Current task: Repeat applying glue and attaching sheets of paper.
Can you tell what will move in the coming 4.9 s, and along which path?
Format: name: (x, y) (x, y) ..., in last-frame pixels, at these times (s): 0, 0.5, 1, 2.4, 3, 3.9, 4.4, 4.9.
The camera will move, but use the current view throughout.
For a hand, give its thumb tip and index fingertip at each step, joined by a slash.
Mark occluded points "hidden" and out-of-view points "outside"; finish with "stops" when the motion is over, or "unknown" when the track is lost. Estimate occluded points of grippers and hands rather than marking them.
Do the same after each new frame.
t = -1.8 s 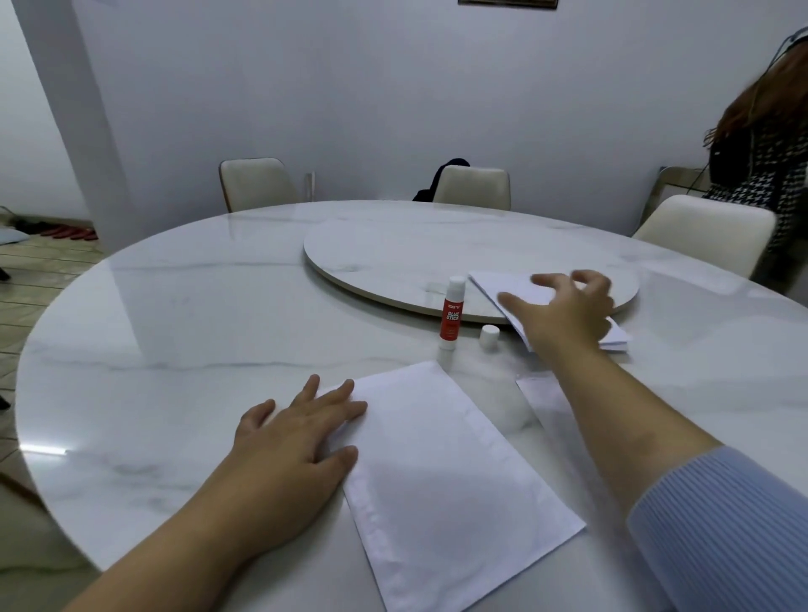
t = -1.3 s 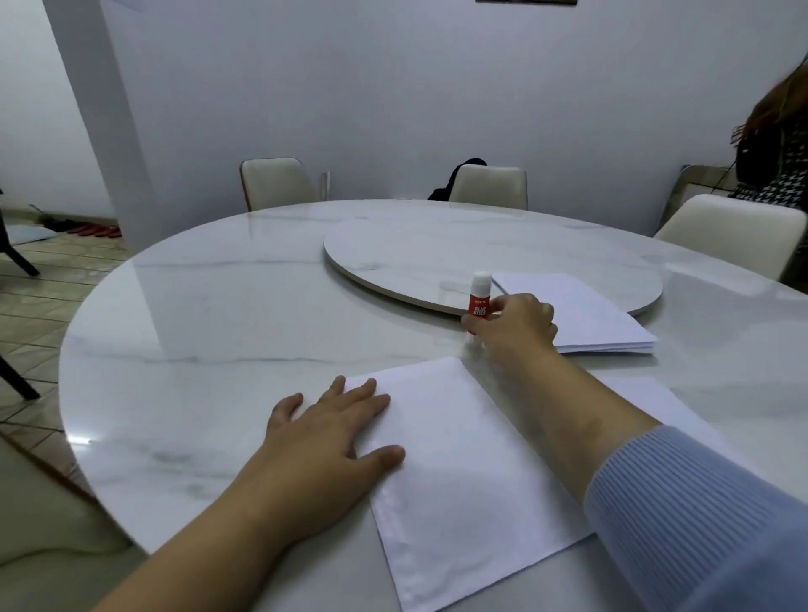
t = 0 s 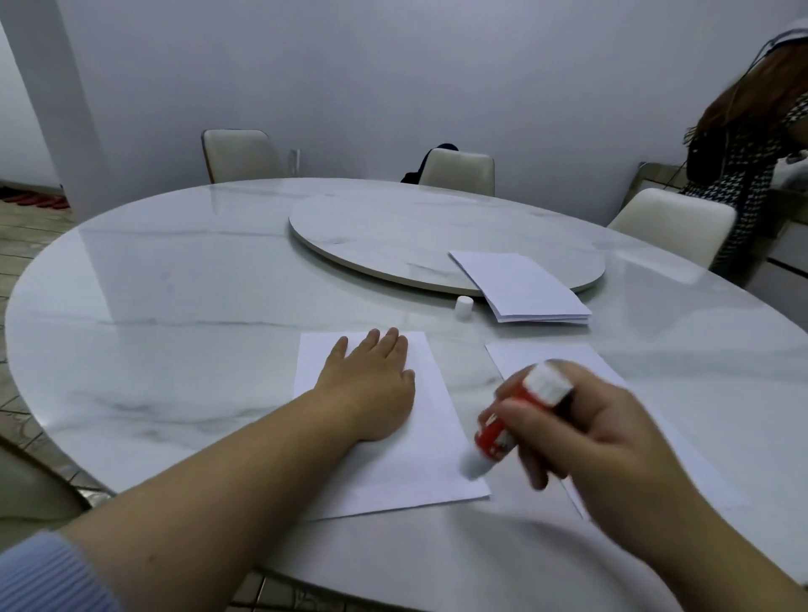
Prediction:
red and white glue stick: (511, 421) (522, 306) (466, 356) (464, 309) (461, 331) (450, 324) (427, 312) (421, 327)
white sheet of paper: (385, 425) (353, 412) (395, 441) stops
left hand: (405, 366)/(402, 329) (425, 398)/(410, 349) (420, 406)/(419, 353) (415, 395)/(405, 343) (423, 394)/(412, 337) (433, 393)/(422, 348) (429, 390)/(429, 331) (428, 393)/(429, 334)
right hand: (489, 419)/(502, 404) (513, 296)/(515, 295) (457, 347)/(463, 352) (450, 308)/(453, 301) (465, 329)/(462, 321) (450, 319)/(443, 312) (425, 303)/(416, 304) (407, 317)/(414, 308)

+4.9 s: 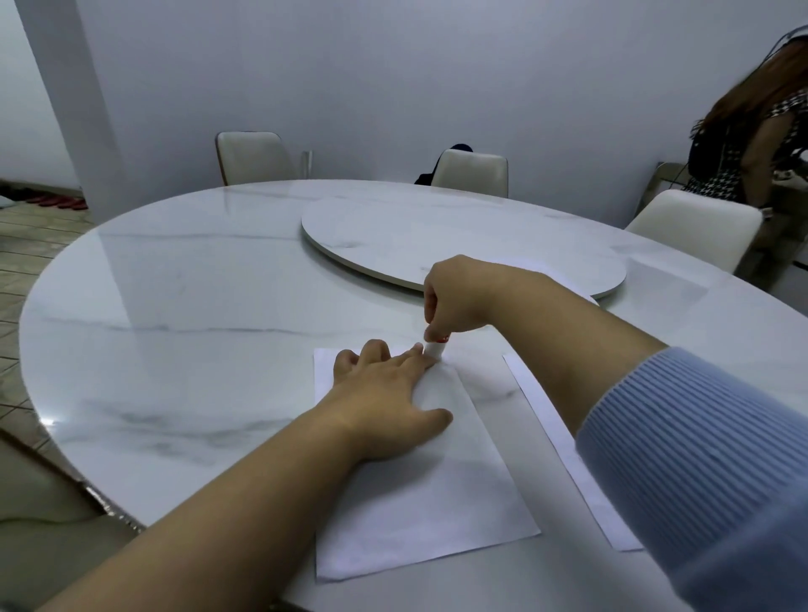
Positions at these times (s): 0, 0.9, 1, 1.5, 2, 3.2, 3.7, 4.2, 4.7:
red and white glue stick: (437, 336) (471, 346) (476, 348) (535, 432) (619, 343) (493, 385) (590, 307) (456, 283) (452, 291)
white sheet of paper: (410, 462) (410, 462) (410, 462) (410, 462) (371, 429) (361, 421) stops
left hand: (445, 406)/(445, 343) (423, 385)/(436, 345) (422, 386)/(435, 345) (436, 394)/(435, 349) (433, 385)/(440, 348) (435, 400)/(433, 350) (439, 411)/(443, 358) (445, 419)/(449, 360) (447, 420)/(450, 362)
right hand: (423, 325)/(430, 315) (451, 344)/(471, 337) (458, 347)/(476, 342) (518, 441)/(527, 428) (602, 350)/(648, 345) (473, 394)/(485, 378) (595, 303)/(574, 292) (444, 295)/(458, 280) (544, 367)/(530, 315)

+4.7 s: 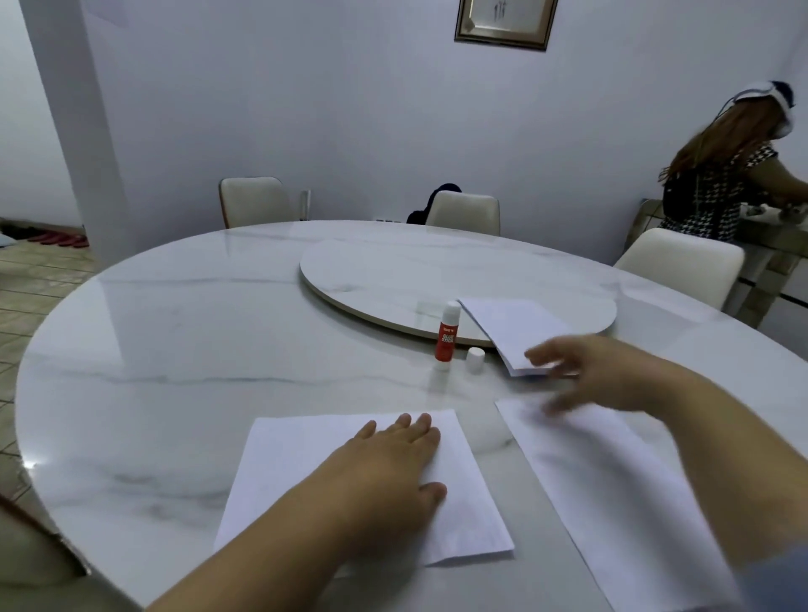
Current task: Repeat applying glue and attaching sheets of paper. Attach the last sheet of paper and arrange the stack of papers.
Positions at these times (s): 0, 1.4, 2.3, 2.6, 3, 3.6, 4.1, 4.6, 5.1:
white sheet of paper: (612, 492) (414, 428) (403, 484) (405, 483) (407, 484) (404, 488) (413, 491) (428, 499) (484, 430)
left hand: (444, 473)/(446, 411) (326, 431)/(330, 427) (300, 501)/(310, 481) (301, 508)/(314, 485) (303, 515)/(314, 486) (400, 445)/(387, 393) (381, 456)/(361, 396) (382, 460)/(333, 391) (290, 387)/(297, 375)
right hand: (539, 414)/(524, 361) (506, 468)/(511, 399) (485, 535)/(492, 505) (491, 547)/(496, 509) (497, 555)/(501, 515) (403, 450)/(412, 403) (447, 460)/(459, 411) (447, 487)/(490, 399) (585, 418)/(567, 397)

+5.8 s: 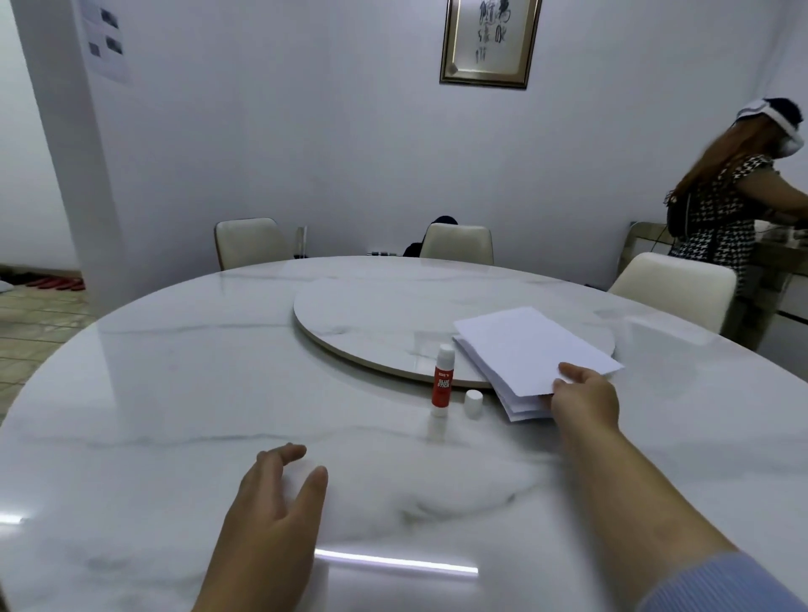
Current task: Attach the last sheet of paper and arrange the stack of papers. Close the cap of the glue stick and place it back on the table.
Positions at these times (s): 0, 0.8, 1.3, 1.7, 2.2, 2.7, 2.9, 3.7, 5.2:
red and white glue stick: (442, 381) (442, 381) (442, 381) (442, 381) (442, 381) (442, 381) (442, 381) (442, 381) (451, 428)
white sheet of paper: (533, 350) (522, 374) (521, 361) (558, 369) hidden hidden hidden hidden hidden
stack of white papers: (526, 379) (525, 379) (522, 365) (561, 374) (715, 464) (489, 480) (478, 485) (464, 572) (464, 572)
left hand: (317, 463)/(310, 438) (322, 469)/(313, 439) (321, 469)/(313, 439) (319, 469)/(314, 439) (480, 453)/(471, 408) (363, 471)/(390, 503) (365, 505)/(396, 525) (388, 515)/(405, 519) (448, 421)/(450, 403)
right hand: (561, 383)/(561, 366) (531, 391)/(561, 391) (532, 378)/(563, 379) (602, 381)/(599, 372) (730, 416)/(644, 339) (559, 505)/(551, 482) (549, 509)/(530, 503) (449, 394)/(476, 377) (414, 493)/(431, 458)

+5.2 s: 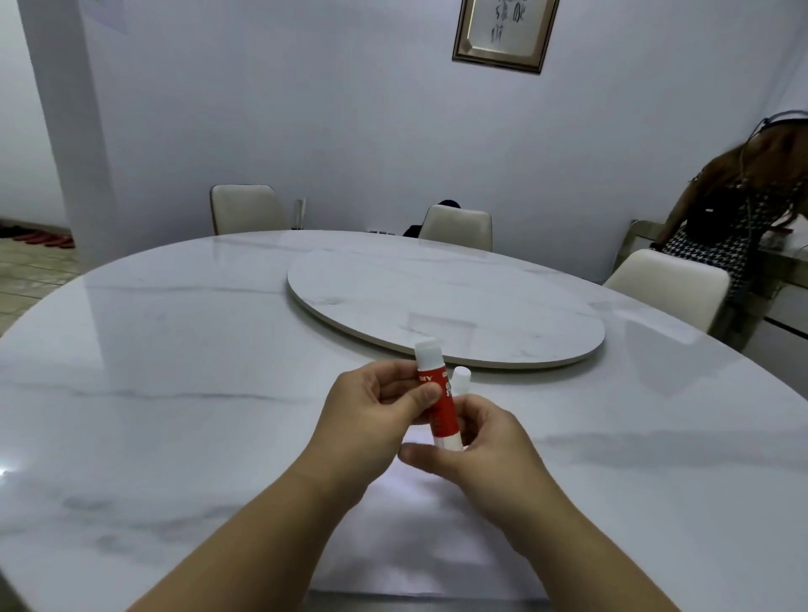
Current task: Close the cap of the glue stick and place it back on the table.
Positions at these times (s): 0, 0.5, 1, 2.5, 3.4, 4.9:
red and white glue stick: (438, 397) (434, 400) (432, 404) (416, 395) (442, 418) (442, 412)
small white glue stick cap: (461, 379) (461, 379) (461, 379) (461, 379) (453, 371) (444, 365)
left hand: (435, 389)/(439, 372) (433, 389)/(433, 371) (427, 387)/(427, 369) (407, 377)/(419, 371) (430, 394)/(458, 395) (432, 390)/(457, 397)
right hand: (396, 454)/(416, 425) (413, 456)/(434, 396) (421, 461)/(440, 386) (475, 389)/(452, 356) (444, 364)/(448, 361) (455, 368)/(432, 349)

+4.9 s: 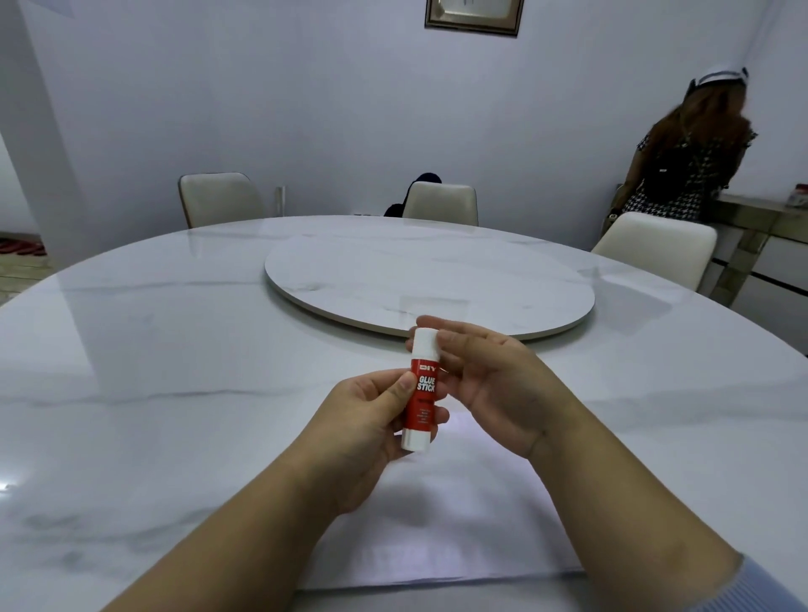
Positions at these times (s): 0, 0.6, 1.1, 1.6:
left hand: (413, 370)/(440, 376) (413, 372)/(443, 380) (414, 373)/(443, 378) (400, 368)/(424, 366)
right hand: (435, 346)/(412, 328) (435, 334)/(413, 321) (423, 348)/(408, 323) (431, 309)/(408, 325)

